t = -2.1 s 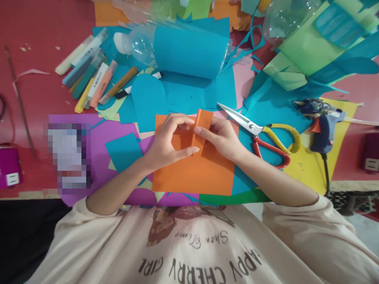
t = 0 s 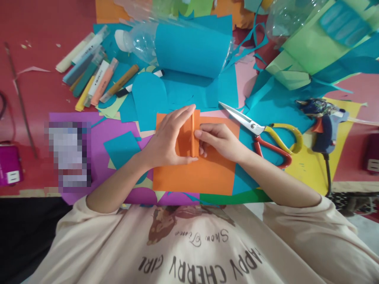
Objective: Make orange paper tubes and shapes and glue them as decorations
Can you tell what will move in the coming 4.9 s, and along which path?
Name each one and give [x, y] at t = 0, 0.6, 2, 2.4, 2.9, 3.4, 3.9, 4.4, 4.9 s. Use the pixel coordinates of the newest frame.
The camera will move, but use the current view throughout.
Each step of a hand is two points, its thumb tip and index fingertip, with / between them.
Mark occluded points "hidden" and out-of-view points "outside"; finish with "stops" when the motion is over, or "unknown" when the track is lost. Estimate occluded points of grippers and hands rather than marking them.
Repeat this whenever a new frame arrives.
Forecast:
dark blue hot glue gun: [326, 121] [326, 121] [326, 121] [326, 121] [367, 131] [307, 126] [250, 121] [248, 121] [245, 124]
left hand: [198, 164]/[196, 110] [198, 166]/[198, 112] [196, 135]/[188, 134] [195, 135]/[190, 133] [194, 133]/[190, 132] [193, 131]/[191, 131] [194, 131]/[191, 124] stops
right hand: [191, 132]/[199, 144] [192, 131]/[204, 145] [199, 147]/[199, 147] [311, 147]/[328, 140] [327, 147]/[342, 138] unknown

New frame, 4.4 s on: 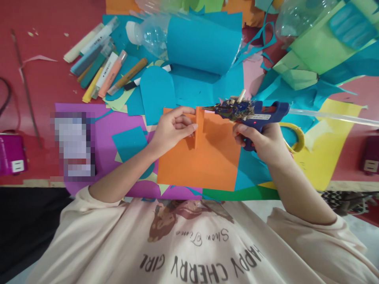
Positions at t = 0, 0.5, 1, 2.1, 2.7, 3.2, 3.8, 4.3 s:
dark blue hot glue gun: [256, 117] [253, 119] [250, 125] [242, 146] [245, 145] [247, 136] [320, 124] [316, 123]
left hand: [201, 126]/[196, 117] [201, 126]/[196, 116] [201, 125]/[195, 116] [200, 123]/[193, 111] stops
right hand: [233, 126]/[240, 135] [231, 128]/[241, 140] [230, 135]/[236, 140] [226, 153]/[232, 156] [229, 152]/[236, 156] [228, 145]/[236, 150] [317, 126]/[320, 128] [328, 118]/[330, 137]

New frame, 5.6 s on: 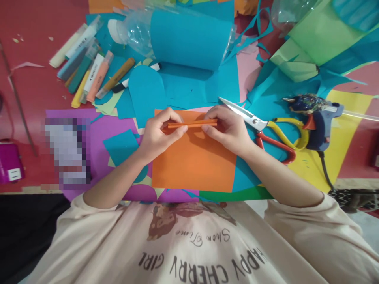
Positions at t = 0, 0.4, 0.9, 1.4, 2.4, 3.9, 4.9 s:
left hand: [188, 127]/[180, 129] [192, 130]/[185, 126] [192, 134]/[188, 116] [192, 134]/[189, 116] [192, 132]/[190, 129] [189, 131]/[193, 128] [184, 126]/[188, 122]
right hand: [198, 127]/[201, 126] [196, 131]/[199, 132] [196, 131]/[197, 133] [198, 128]/[199, 130] [199, 127]/[198, 129] [198, 132]/[197, 127] [201, 126]/[196, 124]

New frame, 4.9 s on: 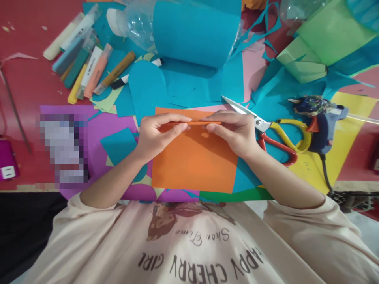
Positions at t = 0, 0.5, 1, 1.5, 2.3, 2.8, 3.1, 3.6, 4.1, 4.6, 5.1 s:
rolled orange paper tube: [197, 123] [197, 125] [196, 125] [195, 125] [187, 132] [198, 114] [198, 114] [182, 101] stops
small orange paper square: hidden hidden hidden hidden hidden hidden hidden hidden hidden [199, 130] [193, 137]
left hand: [186, 125]/[190, 121] [188, 126]/[190, 122] [189, 126]/[192, 124] [189, 126]/[192, 123] [192, 134]/[196, 129] [185, 120]/[185, 117] [181, 113]/[177, 112] [169, 103]/[168, 91] [182, 117]/[184, 114] [177, 113]/[184, 115] [188, 125]/[188, 118]
right hand: [204, 126]/[198, 123] [203, 128]/[195, 125] [203, 128]/[192, 127] [213, 116]/[211, 120] [200, 134]/[196, 133] [213, 114]/[212, 122] [219, 109]/[223, 116] [194, 134]/[193, 126] [198, 133]/[196, 130] [194, 138]/[195, 130] [210, 120]/[213, 121]

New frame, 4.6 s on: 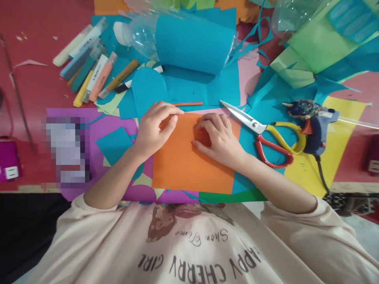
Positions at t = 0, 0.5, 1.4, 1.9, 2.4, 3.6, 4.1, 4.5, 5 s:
small orange paper square: [198, 133] [192, 139] [192, 142] [193, 143] [193, 146] [195, 145] [193, 140] [193, 143] [193, 144]
left hand: [178, 116]/[184, 118] [188, 127]/[188, 120] [182, 124]/[189, 123] [183, 124]/[191, 119] [192, 130]/[195, 126] [192, 131]/[192, 126] [187, 125]/[188, 123] [189, 128]/[190, 124] [189, 128]/[191, 127]
right hand: [194, 140]/[194, 132] [209, 123]/[211, 123] [206, 124]/[201, 125] [209, 127]/[199, 126] [204, 130]/[195, 126] [199, 128]/[196, 129] [202, 125]/[198, 125] [200, 129]/[196, 126] [199, 129]/[196, 128]

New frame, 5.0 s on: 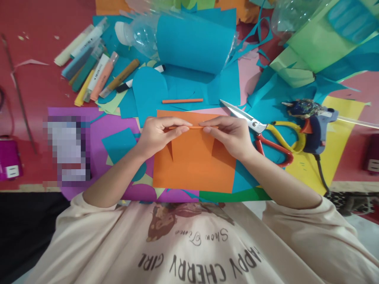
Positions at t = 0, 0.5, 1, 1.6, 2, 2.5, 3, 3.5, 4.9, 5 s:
left hand: [190, 127]/[191, 126] [193, 132]/[194, 130] [184, 119]/[186, 119] [189, 128]/[193, 127] [190, 129]/[194, 128] [188, 120]/[190, 121] [191, 125]/[192, 125] [189, 124]/[193, 122] [189, 130]/[195, 125] [189, 129]/[195, 125]
right hand: [199, 128]/[196, 128] [201, 130]/[197, 133] [208, 120]/[205, 121] [201, 126]/[198, 127] [199, 128]/[196, 127] [206, 120]/[202, 124] [202, 124]/[200, 125] [202, 125]/[200, 123] [202, 124]/[199, 127] [202, 122]/[199, 128]

